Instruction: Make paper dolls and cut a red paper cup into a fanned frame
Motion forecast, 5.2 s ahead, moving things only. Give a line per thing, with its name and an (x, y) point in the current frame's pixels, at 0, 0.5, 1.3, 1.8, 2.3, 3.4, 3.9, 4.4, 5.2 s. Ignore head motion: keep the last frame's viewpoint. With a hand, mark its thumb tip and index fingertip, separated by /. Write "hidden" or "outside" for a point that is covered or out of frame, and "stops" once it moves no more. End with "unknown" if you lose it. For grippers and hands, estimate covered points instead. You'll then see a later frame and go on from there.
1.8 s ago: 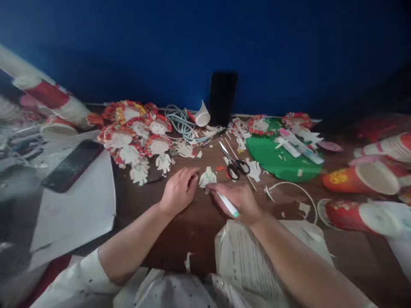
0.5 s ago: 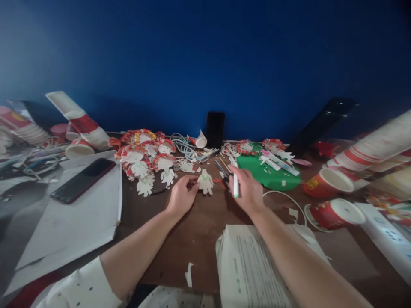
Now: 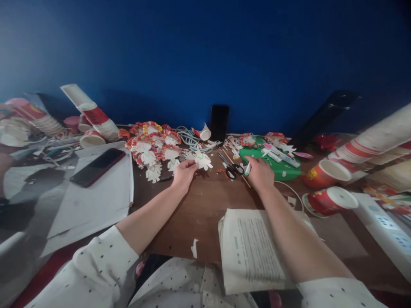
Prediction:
white marker with green end: (248, 169) (248, 169) (243, 161) stops
white paper doll with green markings: (203, 161) (221, 152) (227, 154) (230, 153) (224, 158) (228, 162) (229, 163) stops
left hand: (199, 164)/(198, 163) (216, 154)/(215, 153) (221, 156)/(220, 156) (220, 151)/(222, 157) (225, 158)/(222, 160) (226, 161)/(223, 163) (226, 162)/(224, 163) (227, 163)/(224, 163) (225, 167)/(228, 161)
right hand: (250, 166)/(245, 157) (253, 166)/(245, 157) (232, 165)/(231, 170) (233, 163)/(233, 170) (229, 164)/(230, 168) (229, 166)/(233, 168) (230, 165)/(233, 169) (230, 165)/(233, 167) (228, 167)/(232, 164)

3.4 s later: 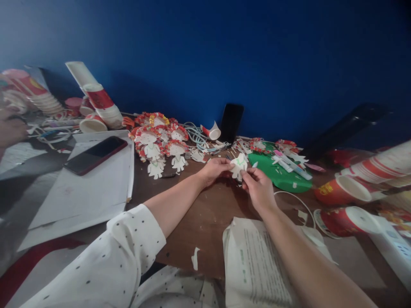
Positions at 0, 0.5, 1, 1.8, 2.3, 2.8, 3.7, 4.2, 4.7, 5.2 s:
white paper doll with green markings: (239, 166) (240, 167) (240, 168) (240, 170) (239, 170) (209, 201) (219, 188) (229, 173) (245, 168) (233, 181)
small white paper doll: (198, 156) (198, 156) (198, 156) (198, 156) (198, 156) (198, 156) hidden hidden (220, 172) (218, 170)
left hand: (237, 165)/(233, 166) (237, 166)/(233, 167) (237, 167)/(233, 167) (234, 171)/(237, 165) (234, 167)/(236, 163) (194, 152)/(196, 153) (218, 162)/(218, 159) (221, 178)/(227, 171) (217, 168)/(215, 169) (212, 170)/(214, 165)
right hand: (241, 170)/(243, 173) (241, 170)/(243, 175) (242, 169)/(243, 172) (239, 171)/(242, 169) (238, 171)/(242, 168) (217, 203)/(210, 195) (225, 189)/(227, 192) (237, 173)/(234, 177) (251, 168)/(250, 176) (235, 179)/(236, 177)

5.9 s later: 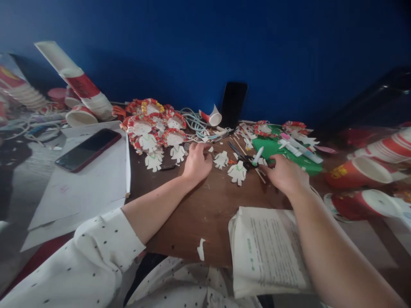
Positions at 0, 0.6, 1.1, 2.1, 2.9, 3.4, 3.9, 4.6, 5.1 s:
white paper doll with green markings: (237, 173) (237, 173) (237, 173) (237, 173) (231, 147) (223, 143) (219, 141) (222, 144) (224, 147)
plain white paper cutout: hidden (277, 150) (233, 176) (220, 183) stops
black-handled scissors: (246, 161) (246, 161) (246, 161) (246, 161) (247, 159) (252, 154) (248, 156) (243, 162) (244, 161)
left hand: (208, 155)/(209, 148) (209, 156)/(210, 148) (232, 168)/(233, 162) (231, 166)/(229, 164) (233, 148)/(224, 154) (227, 141)/(221, 147) (225, 140)/(218, 144) (226, 142)/(223, 143) (229, 144)/(226, 144)
right hand: (258, 164)/(269, 159) (285, 153)/(286, 152) (239, 171)/(237, 173) (272, 159)/(269, 158) (250, 162)/(253, 158) (251, 156)/(249, 152) (250, 160)/(242, 152) (237, 168)/(234, 159) (238, 164)/(234, 159)

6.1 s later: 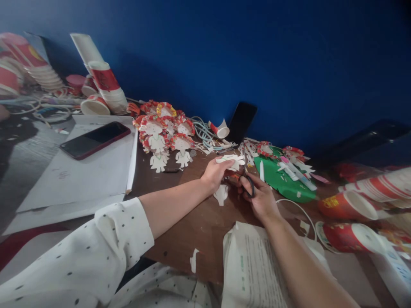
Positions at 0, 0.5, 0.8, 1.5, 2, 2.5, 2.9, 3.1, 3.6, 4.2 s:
white paper doll with green markings: (232, 162) (232, 161) (237, 163) (241, 166) (241, 166) (241, 166) (241, 166) (242, 166) (242, 166) (239, 170)
black-handled scissors: (247, 178) (247, 179) (247, 180) (249, 183) (249, 184) (249, 184) (249, 184) (249, 184) (248, 184) (246, 186)
left hand: (235, 160)/(234, 160) (235, 161)/(234, 162) (239, 163)/(237, 166) (247, 168)/(242, 174) (245, 168)/(241, 174) (245, 167)/(242, 174) (243, 168)/(241, 174) (243, 168)/(242, 175) (247, 167)/(244, 176) (238, 159)/(234, 164)
right hand: (241, 178)/(236, 174) (240, 178)/(236, 176) (241, 178)/(237, 176) (242, 180)/(238, 180) (241, 181)/(238, 179) (244, 181)/(239, 180) (239, 180)/(236, 180) (240, 180)/(236, 180) (240, 180)/(238, 186) (236, 181)/(235, 189)

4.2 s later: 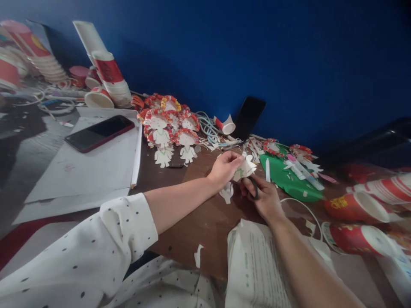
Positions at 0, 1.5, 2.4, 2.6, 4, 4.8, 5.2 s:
right hand: (242, 178)/(241, 186) (243, 180)/(243, 188) (245, 179)/(244, 187) (246, 179)/(245, 186) (248, 180)/(242, 177) (246, 179)/(242, 180) (247, 180)/(242, 180)

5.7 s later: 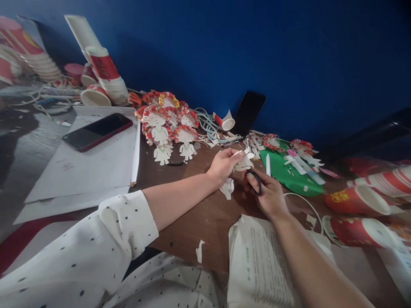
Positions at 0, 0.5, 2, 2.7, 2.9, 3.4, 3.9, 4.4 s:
black-handled scissors: (252, 176) (252, 177) (252, 176) (256, 175) (255, 175) (256, 174) (260, 171) (257, 171)
right hand: (247, 175)/(243, 178) (246, 174)/(243, 179) (247, 174)/(244, 180) (252, 174)/(246, 176) (253, 175)/(248, 179) (251, 174)/(246, 175) (255, 171)/(251, 165) (253, 172)/(249, 167)

